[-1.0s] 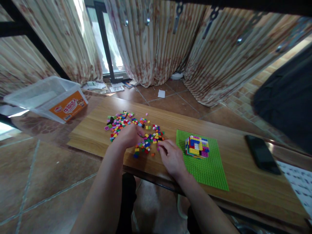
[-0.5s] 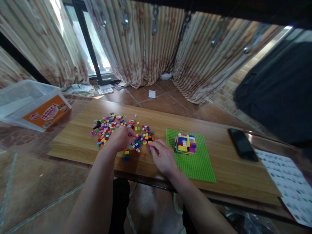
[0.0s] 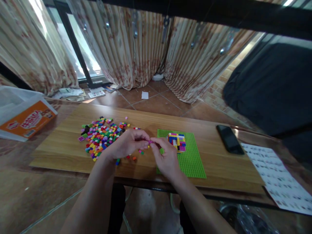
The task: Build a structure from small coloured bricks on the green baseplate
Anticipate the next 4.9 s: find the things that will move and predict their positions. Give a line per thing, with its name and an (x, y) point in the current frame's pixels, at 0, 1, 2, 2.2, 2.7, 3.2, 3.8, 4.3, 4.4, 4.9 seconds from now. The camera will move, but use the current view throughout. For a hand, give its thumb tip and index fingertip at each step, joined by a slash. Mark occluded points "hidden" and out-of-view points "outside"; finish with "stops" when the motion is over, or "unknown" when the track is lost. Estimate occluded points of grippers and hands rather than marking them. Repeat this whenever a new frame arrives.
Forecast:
magenta brick: (150, 141) (173, 156) (174, 140) (173, 140) (174, 141) hidden hidden (175, 142) (175, 142) hidden
left hand: (150, 145)/(149, 145) (174, 156)/(174, 147) (170, 140)/(169, 141) (172, 140)/(171, 141) (173, 139)/(171, 141) (171, 137)/(170, 141) (174, 144)/(169, 140) (173, 143)/(169, 139) (167, 138)/(164, 136) (144, 123)/(142, 124)
right hand: (153, 144)/(149, 141) (172, 159)/(169, 155) (173, 144)/(172, 138) (172, 144)/(172, 138) (174, 144)/(173, 136) (176, 138)/(175, 135) (174, 138)/(174, 135) (180, 135)/(178, 133) (187, 132)/(183, 131) (154, 157)/(149, 158)

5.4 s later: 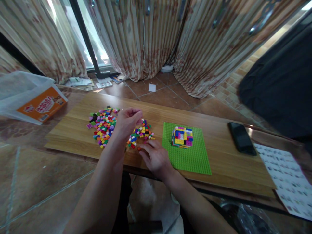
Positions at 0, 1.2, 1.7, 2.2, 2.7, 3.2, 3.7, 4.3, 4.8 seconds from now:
small red-orange brick: (139, 149) (175, 134) (176, 135) (178, 136) hidden hidden hidden hidden hidden
left hand: (145, 113)/(143, 114) (175, 137)/(175, 142) (175, 137)/(174, 142) (175, 136)/(175, 141) (177, 136)/(176, 141) stops
right hand: (141, 151)/(138, 150) (177, 138)/(172, 137) (177, 138)/(172, 136) (177, 138)/(174, 135) (202, 129)/(199, 128) (188, 132)/(188, 126) (181, 135)/(182, 127) (181, 134)/(181, 127) (188, 129)/(183, 127)

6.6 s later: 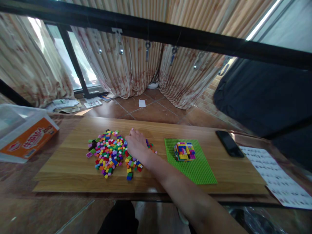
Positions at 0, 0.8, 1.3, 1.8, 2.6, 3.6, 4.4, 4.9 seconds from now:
orange brick: hidden hidden (200, 145) (193, 145) (189, 148) (188, 147) hidden hidden
right hand: (129, 141)/(127, 142) (173, 146)/(169, 144) (197, 148)/(196, 146) (192, 149)/(191, 144) (188, 150)/(185, 146) (188, 149)/(183, 147) (188, 145)/(188, 138) (185, 145)/(186, 138)

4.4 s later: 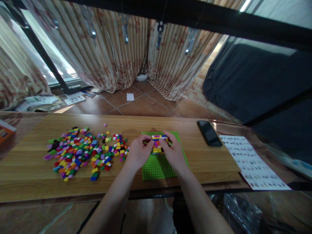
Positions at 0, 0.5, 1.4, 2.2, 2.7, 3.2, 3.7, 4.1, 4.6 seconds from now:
small yellow brick: hidden hidden hidden hidden hidden hidden (127, 137) (152, 146) (156, 146)
left hand: (153, 141)/(154, 140) (153, 142)/(154, 142) (114, 144)/(118, 146) (117, 148)/(120, 147) (116, 144)/(118, 141) (117, 146)/(120, 145) (128, 140)/(130, 139) (153, 145)/(150, 150) (159, 145)/(154, 151)
right hand: (161, 139)/(163, 132) (158, 139)/(161, 132) (168, 135)/(167, 135) (167, 135)/(165, 136) (166, 136)/(165, 135) (166, 136)/(165, 135) (168, 135)/(166, 135) (167, 136)/(165, 134) (156, 149)/(153, 147)

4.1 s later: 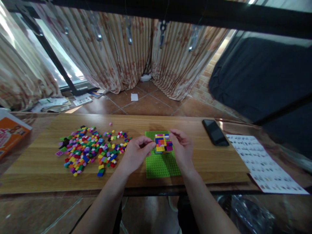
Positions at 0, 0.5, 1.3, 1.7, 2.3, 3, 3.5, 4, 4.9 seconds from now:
small yellow brick: (155, 144) (159, 144) (164, 143) (163, 143) (162, 145) hidden hidden hidden hidden
left hand: (156, 144)/(154, 148) (162, 143)/(157, 149) (158, 142)/(155, 148) (158, 144)/(156, 149) (158, 144)/(155, 149) (158, 145)/(156, 150) (154, 146)/(155, 149) (149, 150)/(154, 137) (126, 154)/(125, 152)
right hand: (170, 135)/(169, 132) (160, 147)/(156, 145) (165, 145)/(163, 145) (165, 145)/(162, 145) unknown

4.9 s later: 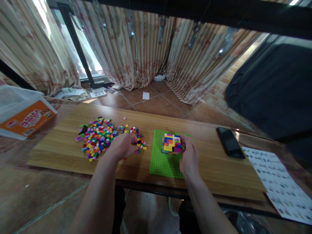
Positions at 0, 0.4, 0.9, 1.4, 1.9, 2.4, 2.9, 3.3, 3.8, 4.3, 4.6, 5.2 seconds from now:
small yellow brick: hidden hidden hidden (145, 138) (165, 145) (166, 145) (166, 145) hidden hidden hidden hidden hidden
left hand: (137, 148)/(137, 147) (140, 145)/(140, 146) (140, 144)/(140, 146) (145, 140)/(144, 142) (166, 146)/(166, 148) (165, 146)/(165, 147) (165, 146)/(163, 149) (165, 147)/(164, 150) (167, 144)/(164, 150) (167, 144)/(164, 148) (167, 144)/(164, 149) (135, 137)/(136, 137)
right hand: (188, 138)/(180, 137) (188, 137)/(180, 137) (187, 137)/(180, 136) (188, 137)/(182, 137) (168, 149)/(165, 144) (169, 147)/(165, 145) (169, 147)/(168, 143) (172, 143)/(172, 139) (170, 143)/(173, 137) (170, 142)/(172, 137) (170, 142)/(172, 136) (175, 140)/(173, 137)

